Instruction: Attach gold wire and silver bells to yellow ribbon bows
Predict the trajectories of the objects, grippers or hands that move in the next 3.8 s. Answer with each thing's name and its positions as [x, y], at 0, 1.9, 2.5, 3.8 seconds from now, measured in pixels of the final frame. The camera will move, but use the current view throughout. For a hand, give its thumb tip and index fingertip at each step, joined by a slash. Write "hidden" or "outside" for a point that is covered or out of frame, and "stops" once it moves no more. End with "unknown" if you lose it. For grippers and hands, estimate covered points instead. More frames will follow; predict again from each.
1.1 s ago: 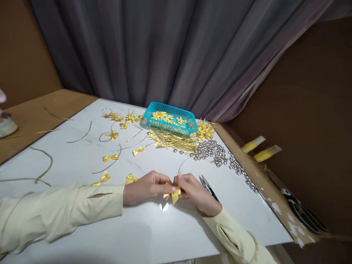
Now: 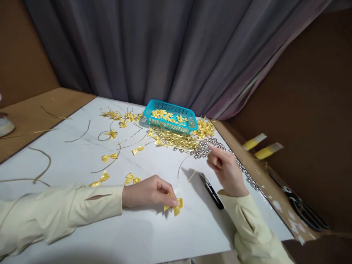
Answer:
yellow ribbon bow: [174, 205] [169, 212] stops
needle with yellow thread: [208, 145] hidden [191, 142] [183, 147]
left hand: [179, 204]/[176, 208] [177, 213]/[171, 213] stops

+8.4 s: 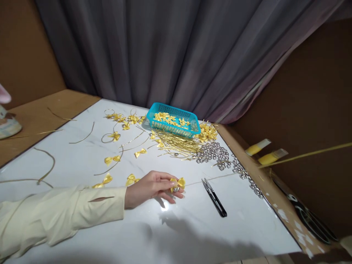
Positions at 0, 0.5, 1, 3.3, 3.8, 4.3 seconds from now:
yellow ribbon bow: [177, 184] [176, 187] [177, 189] [179, 192] stops
small silver bell: [176, 190] hidden hidden [179, 197] [175, 204] [176, 208]
needle with yellow thread: hidden hidden [199, 186] hidden [224, 205] [187, 199]
left hand: [180, 183]/[183, 186] [182, 191]/[182, 189] [181, 192]/[181, 192] [182, 189]/[181, 199] [182, 189]/[180, 199] [183, 192]/[181, 202]

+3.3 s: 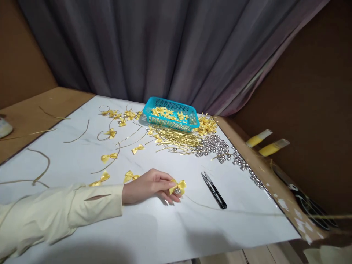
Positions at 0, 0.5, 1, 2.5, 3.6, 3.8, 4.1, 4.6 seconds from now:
yellow ribbon bow: [178, 187] [178, 187] [179, 189] [177, 188] [176, 185] [175, 181] [174, 180] [178, 189]
small silver bell: [178, 191] [173, 199] [174, 202] [175, 198] [175, 193] [173, 191] hidden hidden
needle with yellow thread: hidden [224, 198] [186, 194] [183, 196] [177, 190] [177, 186] [176, 186] [176, 181]
left hand: [181, 184]/[180, 193] [180, 183]/[179, 193] [182, 187]/[180, 196] [174, 186]/[176, 194] [166, 186]/[175, 191] [166, 180]/[174, 185] [166, 180]/[174, 184] [168, 187]/[179, 192]

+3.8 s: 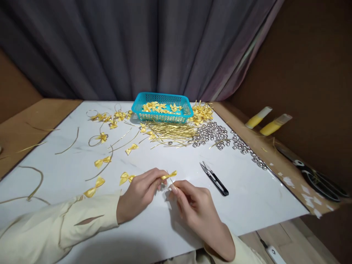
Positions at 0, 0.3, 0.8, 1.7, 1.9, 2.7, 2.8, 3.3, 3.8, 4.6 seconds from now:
yellow ribbon bow: [169, 176] [168, 176] [172, 184] [178, 210] [179, 208] [179, 206] [179, 202] [172, 181] [162, 165] [162, 165]
small silver bell: [168, 187] hidden hidden hidden hidden [168, 226] [168, 219] [165, 199] [163, 183] [166, 181]
needle with yellow thread: [172, 181] [171, 181] [171, 176] [177, 195] [180, 194] [198, 103] [199, 101] [220, 99] hidden hidden
left hand: [160, 176]/[168, 180] [159, 176]/[168, 179] [162, 184]/[174, 187] [163, 203]/[182, 209] [163, 205]/[181, 213] [170, 199]/[184, 212] [171, 196]/[181, 210] [172, 177]/[171, 187] [167, 162]/[161, 171] [165, 164]/[157, 175]
right hand: [175, 187]/[169, 195] [175, 192]/[169, 197] [175, 186]/[173, 199] [174, 187]/[185, 207] [177, 182]/[187, 206] [197, 96]/[206, 110] [199, 94]/[207, 106] [240, 77]/[230, 94] [173, 191]/[163, 175] [172, 187]/[162, 174]

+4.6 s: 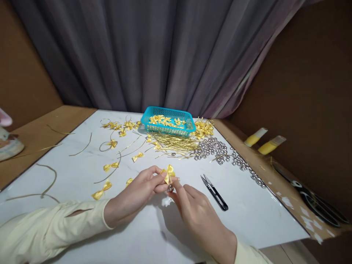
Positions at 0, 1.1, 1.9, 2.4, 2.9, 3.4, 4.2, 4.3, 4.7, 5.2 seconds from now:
yellow ribbon bow: [168, 173] [170, 171] [173, 180] [171, 173] [171, 173] [171, 171] [174, 176] [174, 177] [174, 177] [175, 180]
small silver bell: [171, 188] [167, 187] [175, 184] [175, 173] [173, 174] [172, 176] [174, 182] [174, 182] [173, 182] [177, 183]
needle with yellow thread: hidden [207, 153] [214, 148] hidden hidden hidden hidden hidden hidden hidden
left hand: [171, 172]/[163, 181] [171, 167]/[167, 176] [171, 176]/[171, 185] [172, 171]/[171, 178] [168, 173]/[171, 176] [170, 170]/[173, 177] [174, 175]/[176, 181] [174, 175]/[176, 183] stops
right hand: [176, 195]/[168, 182] [208, 148]/[206, 158] [214, 140]/[213, 149] [186, 167]/[195, 166] [172, 177]/[176, 186] [175, 173]/[174, 184] [178, 195]/[169, 183] [175, 194]/[179, 198] [175, 186]/[176, 198] [179, 186]/[180, 186]

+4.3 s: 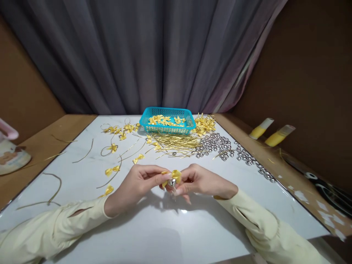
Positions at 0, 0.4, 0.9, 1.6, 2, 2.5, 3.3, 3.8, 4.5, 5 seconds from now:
yellow ribbon bow: [172, 177] [172, 177] [173, 181] [174, 181] [174, 179] [175, 183] [170, 168] [169, 172] [163, 171] [165, 174]
left hand: [171, 175]/[174, 183] [172, 175]/[172, 189] [173, 178]/[174, 186] [173, 179]/[176, 185] [172, 177]/[172, 182] [175, 183]/[173, 183] [171, 171]/[178, 174] [171, 170]/[176, 178] [164, 165]/[169, 171] [165, 170]/[169, 175]
right hand: [174, 194]/[178, 198] [174, 187]/[176, 199] [178, 187]/[180, 186] [172, 188]/[180, 195] [173, 185]/[180, 191] [174, 177]/[186, 191] [169, 180]/[172, 177] [171, 180]/[173, 187] [227, 162]/[219, 156] [197, 159]/[186, 145]

